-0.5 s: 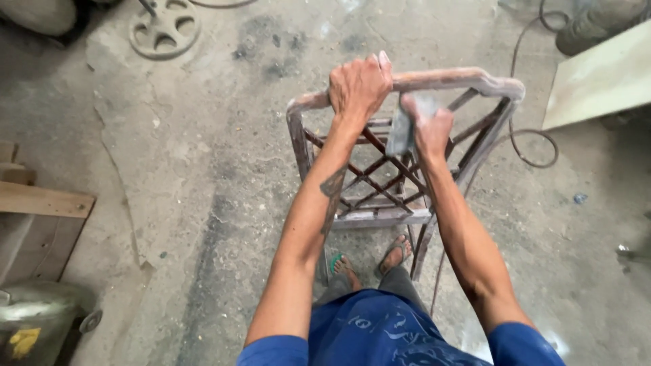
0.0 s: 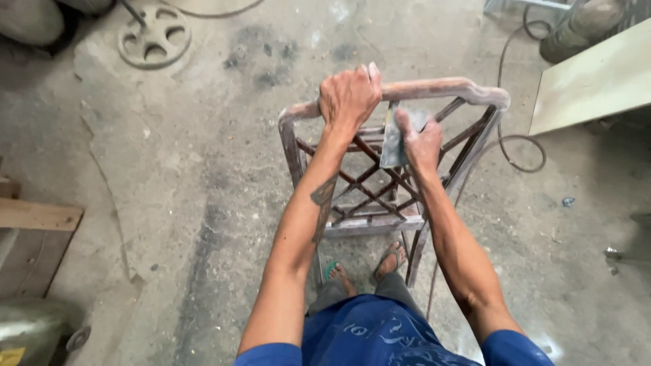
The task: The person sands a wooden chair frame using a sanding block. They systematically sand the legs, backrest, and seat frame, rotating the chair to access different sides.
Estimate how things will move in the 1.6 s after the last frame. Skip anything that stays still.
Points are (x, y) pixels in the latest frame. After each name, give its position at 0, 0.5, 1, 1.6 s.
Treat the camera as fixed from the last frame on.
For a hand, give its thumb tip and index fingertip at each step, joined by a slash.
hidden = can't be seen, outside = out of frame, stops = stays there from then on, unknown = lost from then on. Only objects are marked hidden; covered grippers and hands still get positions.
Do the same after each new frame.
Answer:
gray sanding block: (400, 139) (397, 125) (397, 120) (398, 116)
right hand: (398, 111)/(404, 124) (380, 141)/(404, 114) (398, 133)/(394, 104) (400, 132)/(391, 100)

